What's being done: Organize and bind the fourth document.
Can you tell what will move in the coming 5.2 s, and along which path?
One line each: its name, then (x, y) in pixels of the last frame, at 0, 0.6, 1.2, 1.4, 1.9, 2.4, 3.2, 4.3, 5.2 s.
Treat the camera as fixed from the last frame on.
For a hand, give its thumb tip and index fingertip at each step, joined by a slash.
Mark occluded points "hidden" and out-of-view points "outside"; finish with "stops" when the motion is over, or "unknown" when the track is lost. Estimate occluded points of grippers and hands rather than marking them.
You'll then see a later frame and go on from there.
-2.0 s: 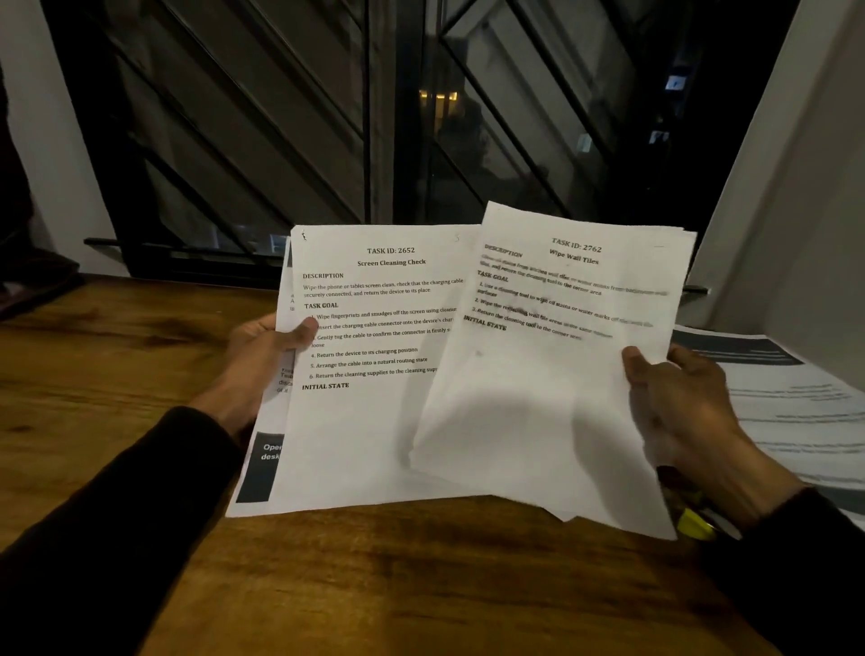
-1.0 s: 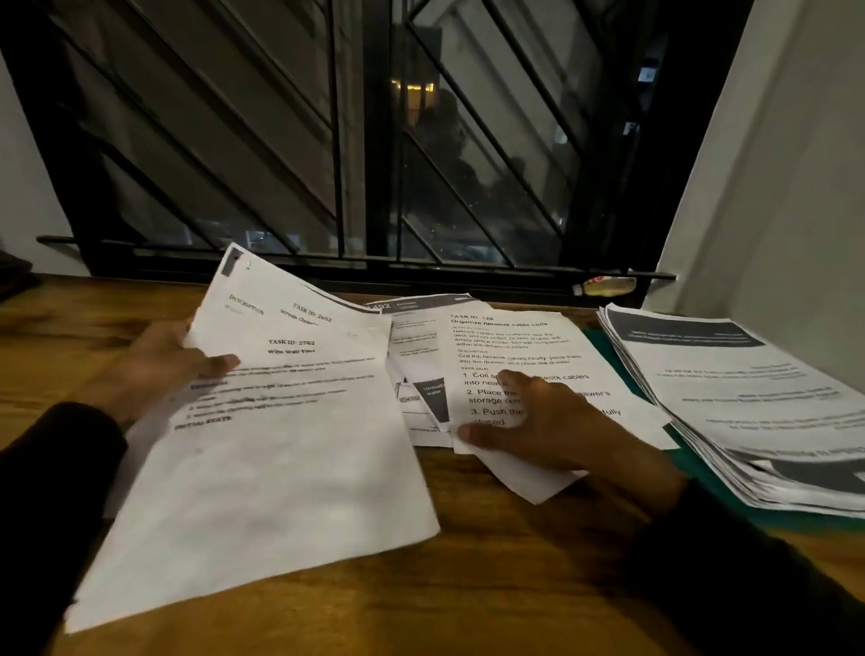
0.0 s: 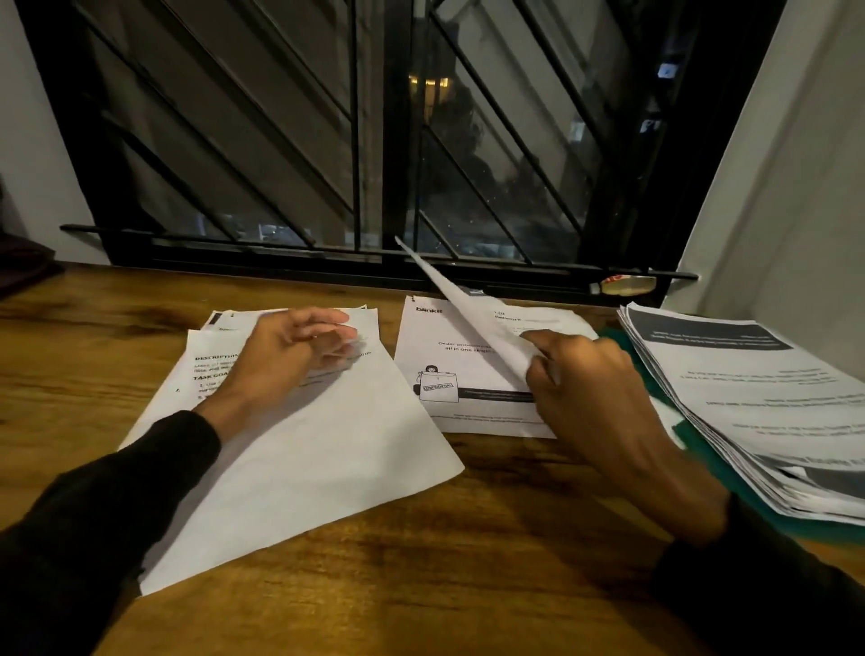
1492 Kitchen task sheet: (459, 300) (343, 277) (352, 291) (351, 283) (331, 230) (364, 250) (321, 275) (284, 307) (343, 328)
Task 120 network cable sheet: (520, 345) (449, 388) (512, 341) (586, 319) (460, 436) (452, 453) (449, 465) (443, 442) (420, 466)
small-print sheet with thin grey header: hidden (358, 550) (390, 490) (397, 471) (318, 495) (491, 272) (314, 524) (431, 256) hidden
blinkit cover sheet: (466, 372) (466, 372) (466, 372) (466, 372) (466, 372) (466, 372) (466, 372) (466, 372) (510, 351)
left hand: (347, 336)/(352, 322) (344, 365)/(360, 328) (333, 343)/(339, 311) (322, 339)/(330, 306) (324, 327)/(342, 311) (296, 301)/(318, 299) (256, 294)/(271, 277) (216, 302)/(231, 285) (331, 361)/(309, 310)
right hand: (537, 358)/(517, 342) (495, 367)/(515, 325) (605, 332)/(604, 329) (653, 339)/(673, 335) (524, 361)/(515, 363) (517, 372)/(525, 358) (502, 397)/(495, 376) (507, 381)/(503, 361) (529, 381)/(564, 355)

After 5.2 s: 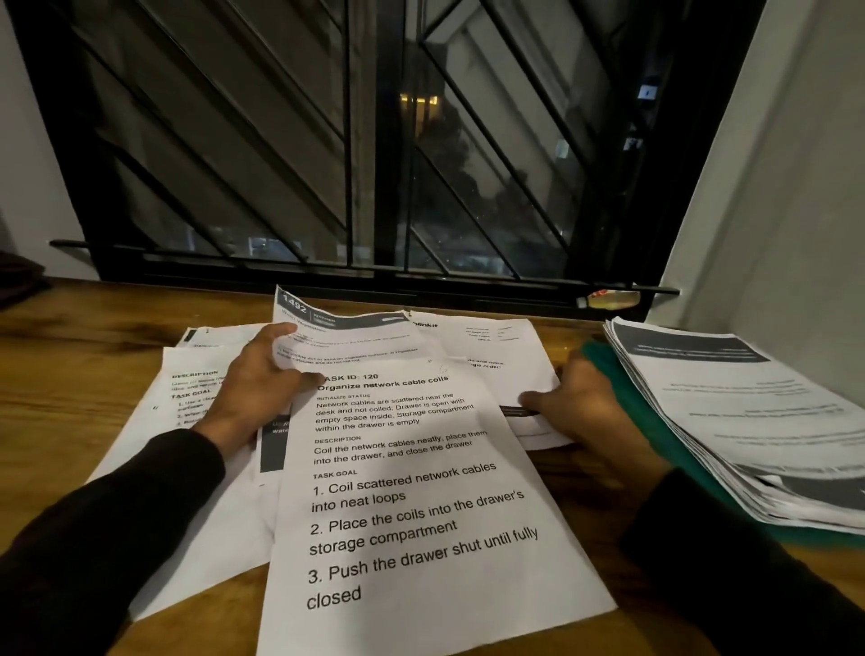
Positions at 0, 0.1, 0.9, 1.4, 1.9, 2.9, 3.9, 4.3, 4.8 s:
Wipe Wall Tiles task sheet: (223, 514) (223, 514) (223, 514) (223, 514) (223, 514) (260, 443) (242, 390) (244, 390) (356, 626)
Task 120 network cable sheet: (412, 480) (413, 479) (562, 538) stops
blinkit cover sheet: (500, 365) (500, 361) (481, 224) (386, 396) (401, 413) (439, 420) (468, 406) (456, 392) (382, 408)
left hand: (324, 376)/(303, 326) (325, 383)/(307, 330) (340, 323)/(356, 341) (339, 358)/(337, 331) (341, 337)/(350, 335) (220, 369)/(193, 340) (173, 332)/(174, 319) (177, 323)/(178, 315) (296, 320)/(305, 321)
right hand: (519, 394)/(552, 368) (533, 385)/(545, 374) (573, 302)/(578, 291) (465, 399)/(465, 387) (472, 406)/(470, 396) (499, 401)/(495, 394) (521, 389)/(520, 379) (514, 378)/(508, 370) (453, 388)/(451, 372)

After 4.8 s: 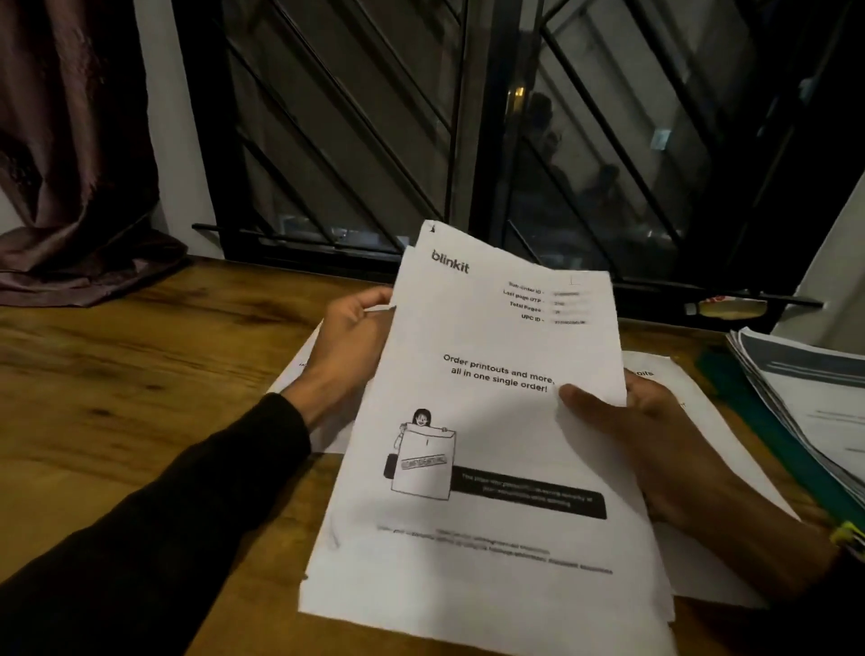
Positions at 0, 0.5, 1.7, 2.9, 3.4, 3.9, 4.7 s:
Wipe Wall Tiles task sheet: (473, 609) (541, 529) (556, 534) (538, 558) (552, 562) (556, 566) (518, 526)
Screen Cleaning Check task sheet: (324, 426) (389, 381) (358, 320) (450, 307) (458, 345) (459, 344) (471, 260)
Desk / Study task sheet: (317, 312) (317, 312) (317, 312) (317, 312) (378, 376) (352, 322) (390, 375)
blinkit cover sheet: (497, 399) (576, 398) (571, 397) (548, 406) (557, 415) (557, 410) (560, 365)
left hand: (410, 306)/(420, 306) (383, 352)/(353, 346) (290, 310)/(290, 313) (410, 339)/(413, 344) (375, 353)/(328, 323) (295, 316)/(289, 307) (409, 336)/(412, 330)
right hand: (565, 386)/(560, 370) (620, 377)/(625, 374) (624, 385)/(629, 374) (606, 378)/(618, 361) (606, 387)/(617, 370) (617, 394)/(613, 377) (625, 349)/(619, 353)

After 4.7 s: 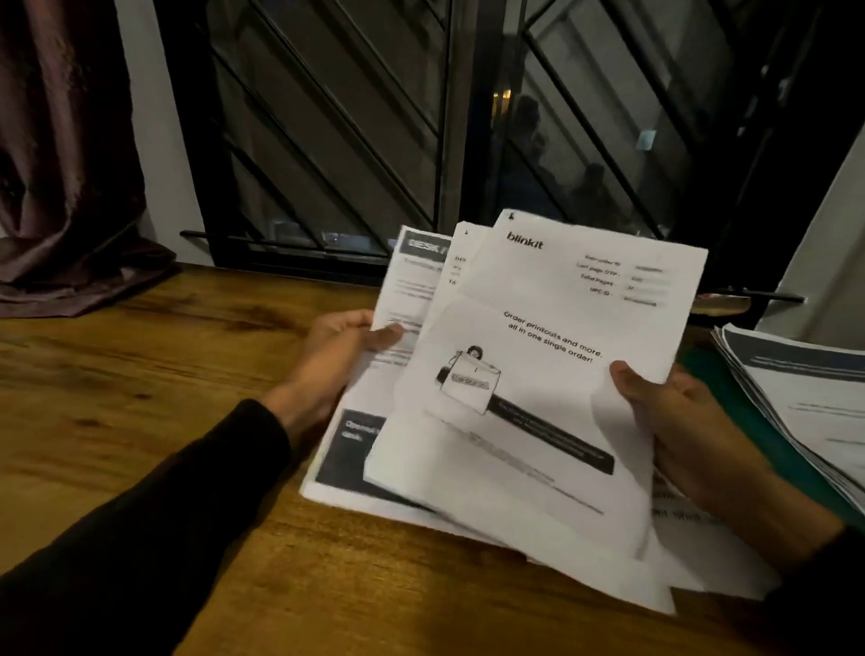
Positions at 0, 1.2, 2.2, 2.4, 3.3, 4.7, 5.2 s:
Wipe Wall Tiles task sheet: (507, 525) (663, 345) (656, 414) (646, 427) (647, 438) (651, 395) (649, 414)
Screen Cleaning Check task sheet: (457, 264) (693, 252) (638, 256) (612, 248) (599, 261) (642, 211) (620, 199)
Desk / Study task sheet: (378, 379) (608, 332) (572, 394) (555, 411) (549, 425) (571, 372) (563, 397)
1492 Kitchen task sheet: hidden (517, 302) (480, 286) (493, 247) (412, 294) (452, 266) (467, 275)
Task 120 network cable sheet: (703, 548) (561, 420) (470, 405) (474, 389) (464, 415) (477, 474) (477, 474)
blinkit cover sheet: (547, 365) (774, 317) (724, 324) (707, 312) (687, 324) (729, 299) (707, 295)
left hand: (398, 340)/(402, 334) (467, 379)/(459, 339) (401, 326)/(417, 319) (401, 319)/(415, 291) (379, 329)/(381, 299) (376, 301)/(369, 259) (386, 302)/(381, 260)
right hand: (609, 348)/(604, 352) (821, 349)/(838, 352) (789, 348)/(796, 343) (771, 336)/(777, 330) (759, 344)/(762, 335) (796, 334)/(802, 350) (774, 326)/(778, 337)

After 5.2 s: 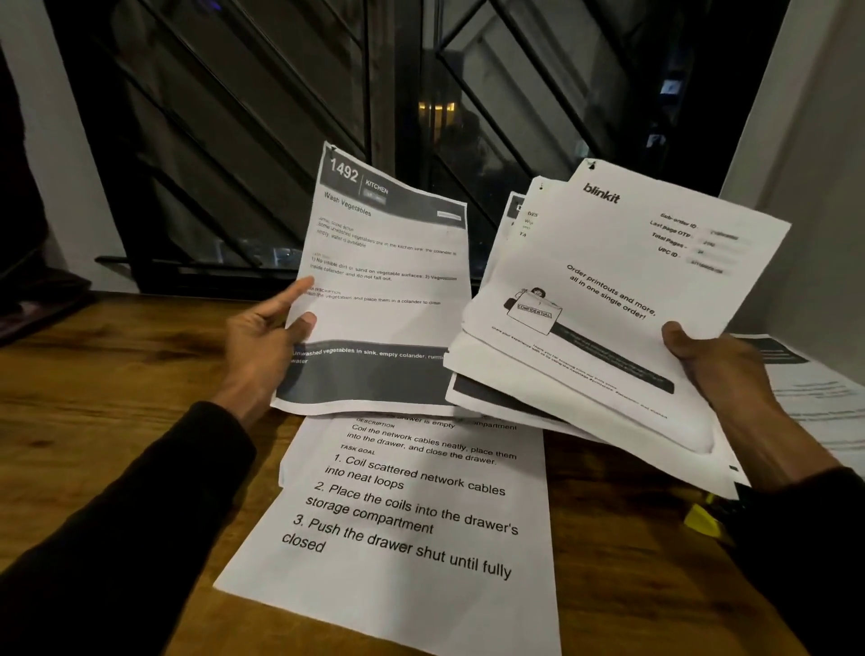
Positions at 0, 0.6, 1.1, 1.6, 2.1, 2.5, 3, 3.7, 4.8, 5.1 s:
Wipe Wall Tiles task sheet: (574, 410) (558, 460) (564, 436) (560, 437) (559, 438) (557, 443) (555, 451) (560, 480) (544, 486) (539, 465)
Screen Cleaning Check task sheet: (532, 210) (508, 254) (537, 254) (531, 257) (528, 261) (525, 261) (516, 267) (492, 234) hidden hidden
Desk / Study task sheet: (497, 400) (460, 439) (470, 399) (465, 407) (463, 411) (462, 417) (460, 432) (469, 470) hidden hidden
Task 120 network cable sheet: (412, 487) (412, 487) (420, 482) (424, 473) (429, 471) (401, 488) (410, 484) (373, 397) (463, 483) (471, 465)
small-print sheet with thin grey header: (291, 463) (291, 463) (291, 463) (291, 463) (291, 463) (291, 463) (291, 463) (291, 463) (375, 353) (376, 344)
blinkit cover sheet: (615, 295) (578, 346) (599, 335) (594, 340) (592, 341) (586, 340) (580, 347) (577, 336) (562, 358) (584, 336)
left hand: (313, 321)/(305, 279) (431, 401)/(409, 337) (434, 409)/(381, 372) (414, 401)/(374, 390) (405, 398)/(377, 379) (392, 387)/(375, 356) (395, 392)/(363, 390) (305, 298)/(305, 301) (338, 342)/(323, 317) (332, 338)/(317, 317)
right hand: (669, 320)/(677, 329) (640, 344)/(646, 346) (658, 343)/(673, 350) (650, 346)/(658, 341) (647, 347)/(655, 340) (646, 346)/(652, 342) (642, 348)/(650, 342) (632, 340)/(629, 331) (627, 362)/(632, 354) (647, 349)/(653, 334)

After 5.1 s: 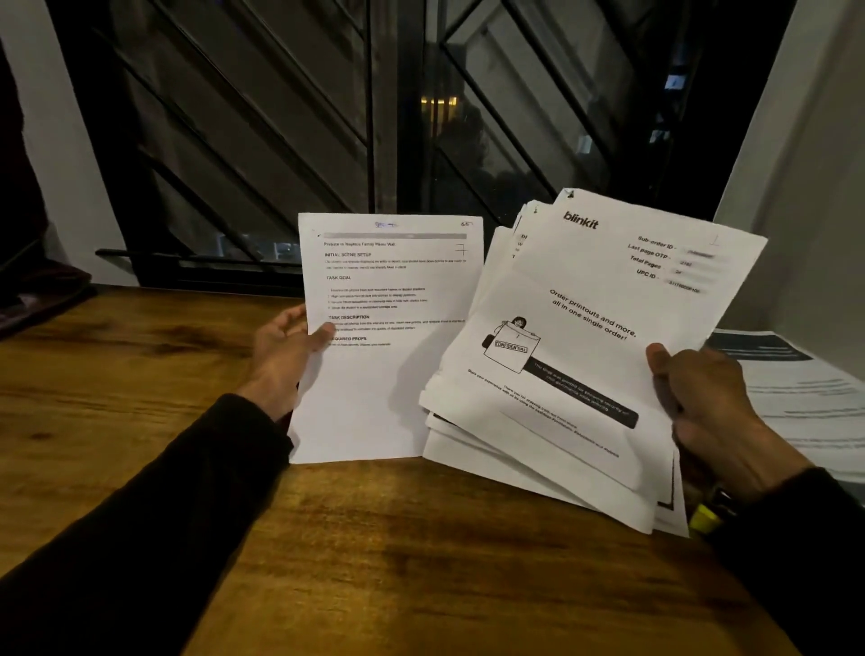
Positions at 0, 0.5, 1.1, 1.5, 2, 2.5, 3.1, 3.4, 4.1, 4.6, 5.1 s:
small-print sheet with thin grey header: (378, 338) (372, 429) hidden hidden hidden hidden hidden hidden hidden hidden hidden
blinkit cover sheet: (588, 331) (530, 356) (529, 181) (512, 292) (519, 283) (506, 233) (466, 377) (461, 371) (463, 372) (454, 381) (423, 386)
left hand: (334, 332)/(319, 311) (398, 356)/(406, 347) (415, 180)/(418, 168) (434, 246)/(438, 260) (429, 244)/(423, 307) (432, 261)/(440, 273) (391, 352)/(402, 343) (386, 344)/(401, 326) (389, 343)/(405, 322) (395, 349)/(416, 327) (400, 326)/(415, 328)
right hand: (652, 345)/(658, 330) (600, 358)/(600, 364) (619, 158)/(659, 138) (622, 226)/(618, 206) (624, 258)/(619, 247) (604, 260)/(572, 271) (551, 378)/(554, 377) (564, 377)/(569, 365) (563, 369)/(563, 368) (511, 405)/(509, 323) (451, 448)/(441, 366)

